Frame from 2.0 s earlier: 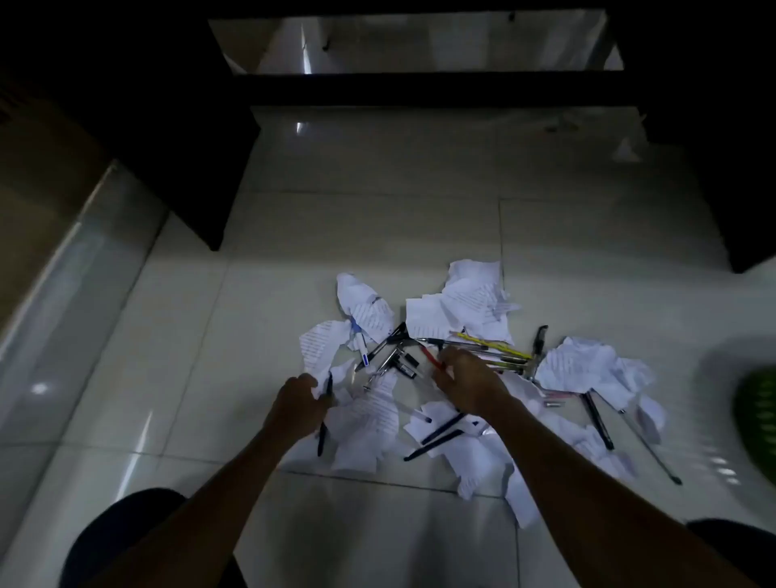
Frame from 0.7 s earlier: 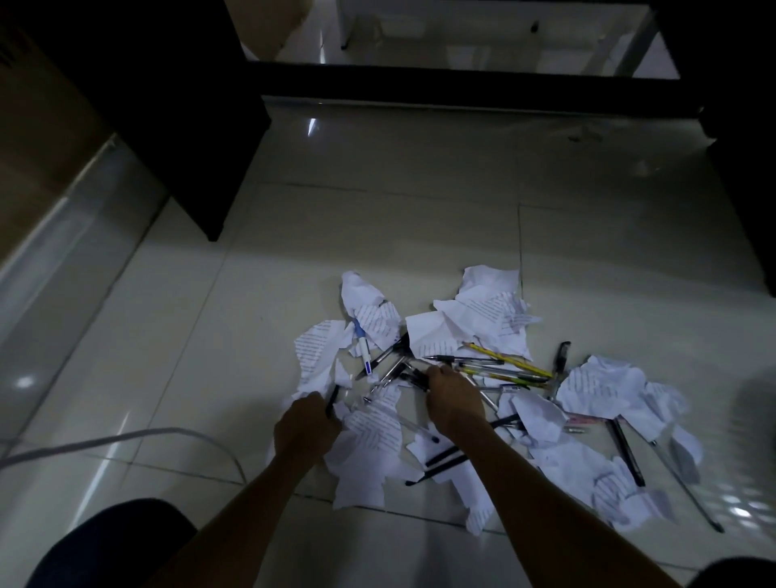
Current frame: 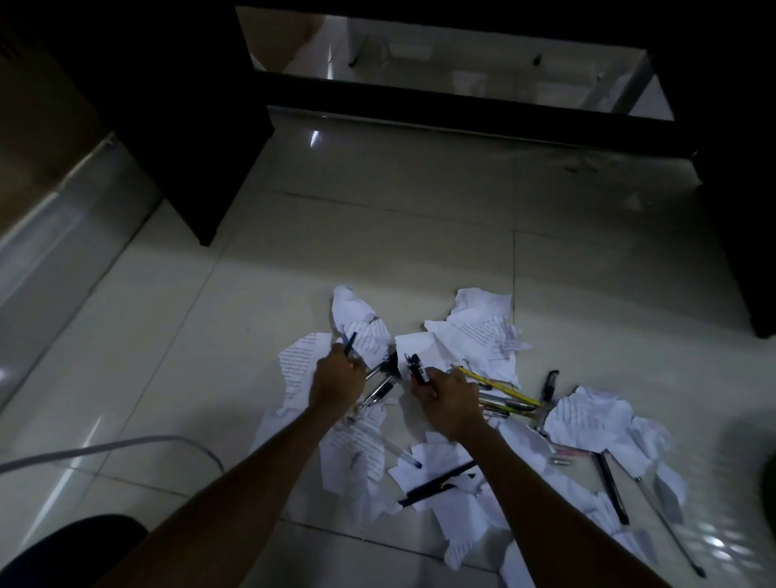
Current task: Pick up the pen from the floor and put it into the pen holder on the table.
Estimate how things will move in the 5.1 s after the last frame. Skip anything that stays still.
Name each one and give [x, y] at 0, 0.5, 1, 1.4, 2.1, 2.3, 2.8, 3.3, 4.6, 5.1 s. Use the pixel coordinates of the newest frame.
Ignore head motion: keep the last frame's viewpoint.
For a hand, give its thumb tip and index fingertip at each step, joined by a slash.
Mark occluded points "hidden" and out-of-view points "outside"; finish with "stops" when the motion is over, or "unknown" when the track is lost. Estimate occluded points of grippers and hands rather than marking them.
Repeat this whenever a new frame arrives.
bunch of blue, black and clear pens: [347, 352] [354, 358] [349, 369] [339, 368] [372, 371] [376, 373] [376, 367] [402, 360] [392, 369] [371, 372]
bunch of red, yellow and black pens: [421, 373] [458, 368] [460, 380] [453, 378] [464, 369] [463, 371] [454, 384] [461, 382] [468, 382] [480, 361]
left hand: [359, 359]/[349, 354] [395, 374]/[344, 352] [350, 375]/[340, 365] [328, 382]/[326, 378] [389, 390]/[363, 365] [386, 390]/[368, 376] [381, 387]/[364, 383] [409, 363]/[390, 361] [399, 381]/[382, 384] [390, 371]/[388, 368]
right hand: [419, 384]/[421, 380] [457, 374]/[459, 371] [451, 386]/[454, 366] [451, 376]/[452, 367] [461, 372]/[471, 374] [461, 380]/[467, 378] [451, 425]/[452, 397] [450, 394]/[460, 397] [469, 401]/[474, 390] [475, 365]/[482, 372]

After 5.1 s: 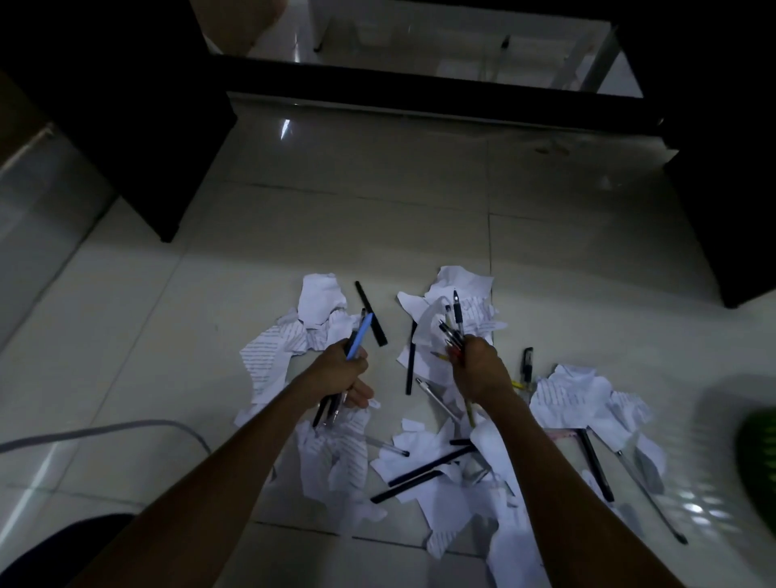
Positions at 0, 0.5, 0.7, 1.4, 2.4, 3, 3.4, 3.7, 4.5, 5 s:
bunch of blue, black and clear pens: [346, 364] [354, 369] [356, 368] [353, 355] [217, 144] hidden hidden hidden hidden hidden
bunch of red, yellow and black pens: [457, 346] [459, 369] [460, 367] [449, 352] [510, 179] hidden hidden hidden hidden hidden
left hand: [366, 361]/[364, 358] [375, 372]/[379, 364] [384, 354]/[380, 361] [381, 336]/[380, 353] [239, 29]/[233, 19] unknown
right hand: [452, 350]/[460, 357] [441, 347]/[441, 346] [429, 343]/[441, 354] [418, 315]/[423, 344] [408, 29]/[465, 100] unknown

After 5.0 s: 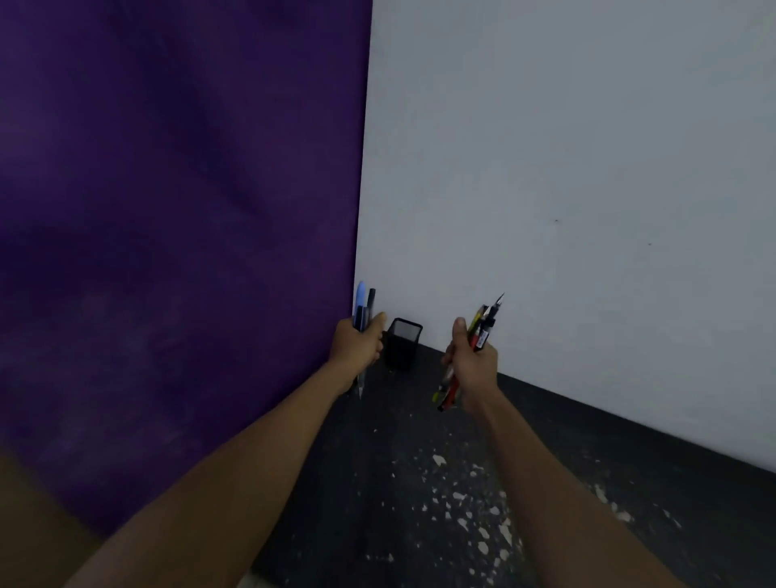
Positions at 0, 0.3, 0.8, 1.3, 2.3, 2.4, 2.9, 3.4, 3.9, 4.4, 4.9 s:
bunch of blue, black and clear pens: [361, 327] [356, 311] [387, 292] [396, 300] [400, 316] [401, 322] [398, 332] stops
bunch of red, yellow and black pens: [468, 354] [458, 318] [443, 298] [433, 310] [424, 324] [417, 327] [410, 336] stops
left hand: [384, 311]/[378, 327] [372, 294]/[371, 307] [400, 275]/[401, 286] [408, 286]/[407, 296] [417, 293]/[415, 306] [416, 288]/[417, 301] [402, 283]/[409, 295] [405, 291]/[403, 293] [447, 334]/[435, 320] [557, 458]/[529, 400] [613, 552]/[580, 471]
right hand: [459, 319]/[451, 349] [448, 287]/[438, 309] [432, 274]/[422, 292] [421, 287]/[412, 303] [414, 298]/[409, 301] [414, 296]/[411, 300] [427, 293]/[417, 300] [438, 298]/[440, 306] [475, 337]/[488, 330] [641, 488]/[662, 443] [719, 558]/[741, 501]

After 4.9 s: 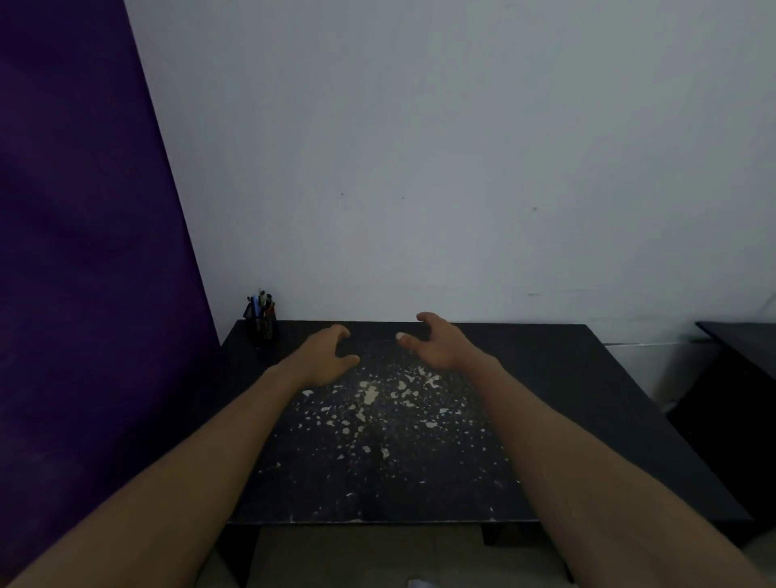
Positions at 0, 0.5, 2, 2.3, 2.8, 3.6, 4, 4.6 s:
left hand: [359, 357]/[347, 329] [351, 388]/[343, 360] outside outside outside outside outside outside
right hand: [395, 333]/[419, 312] [386, 372]/[416, 346] outside outside outside outside outside outside

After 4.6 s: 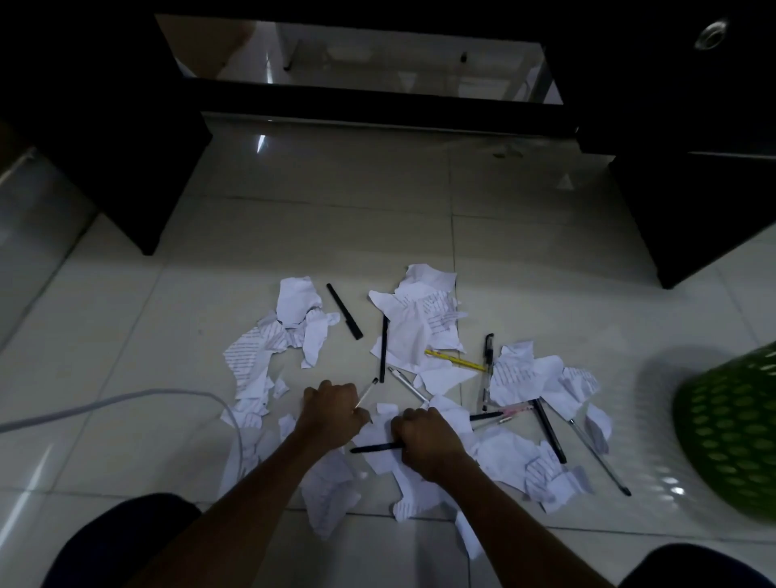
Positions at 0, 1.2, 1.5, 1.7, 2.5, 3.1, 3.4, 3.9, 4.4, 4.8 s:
bunch of black, clear and pink pens: [363, 398] [327, 324] [330, 308] [328, 296] [350, 302] [379, 321] [369, 334] [363, 336] [411, 372] [405, 382]
bunch of black and yellow pens: [388, 446] [469, 372] [494, 345] [510, 332] [486, 310] [429, 323] [432, 320] [467, 324] [528, 358] [589, 386]
left hand: [361, 407]/[350, 409] [335, 337]/[330, 347] [332, 312]/[333, 325] [333, 301]/[339, 310] [360, 304]/[343, 314] [385, 332]/[375, 330] [384, 346]/[360, 337] [373, 349]/[360, 342] [398, 382]/[399, 372] [393, 399]/[397, 382]
right hand: [412, 443]/[404, 439] [463, 383]/[459, 389] [484, 367]/[485, 374] [497, 360]/[501, 369] [479, 337]/[487, 340] [427, 356]/[424, 333] [429, 344]/[428, 336] [455, 342]/[463, 351] [500, 372]/[506, 385] [557, 407]/[560, 421]

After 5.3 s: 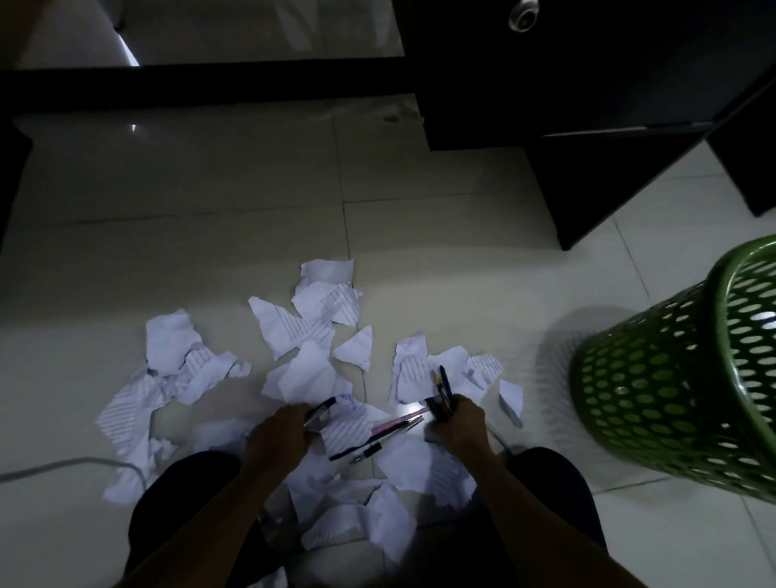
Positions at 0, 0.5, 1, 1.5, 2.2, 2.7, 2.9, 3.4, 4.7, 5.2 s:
bunch of black, clear and pink pens: [316, 412] [286, 405] [256, 400] [280, 397] [374, 405] [385, 412] [396, 418] [394, 423] [322, 388] [271, 411]
bunch of black and yellow pens: [444, 395] [426, 390] [430, 396] [431, 409] [491, 403] [486, 400] [477, 400] [461, 402] [425, 397] [382, 418]
left hand: [313, 430]/[306, 409] [282, 421]/[275, 419] [254, 407]/[239, 418] [272, 418]/[270, 407] [385, 429]/[366, 408] [399, 436]/[382, 405] [393, 440]/[379, 425] [387, 428]/[378, 409] [328, 390]/[319, 395] [293, 407]/[287, 409]
right hand: [436, 423]/[442, 415] [419, 403]/[422, 406] [424, 411]/[429, 408] [424, 426]/[430, 428] [475, 422]/[484, 421] [485, 420]/[492, 414] [477, 421]/[483, 419] [454, 414]/[462, 427] [411, 402]/[414, 398] [343, 401]/[371, 423]

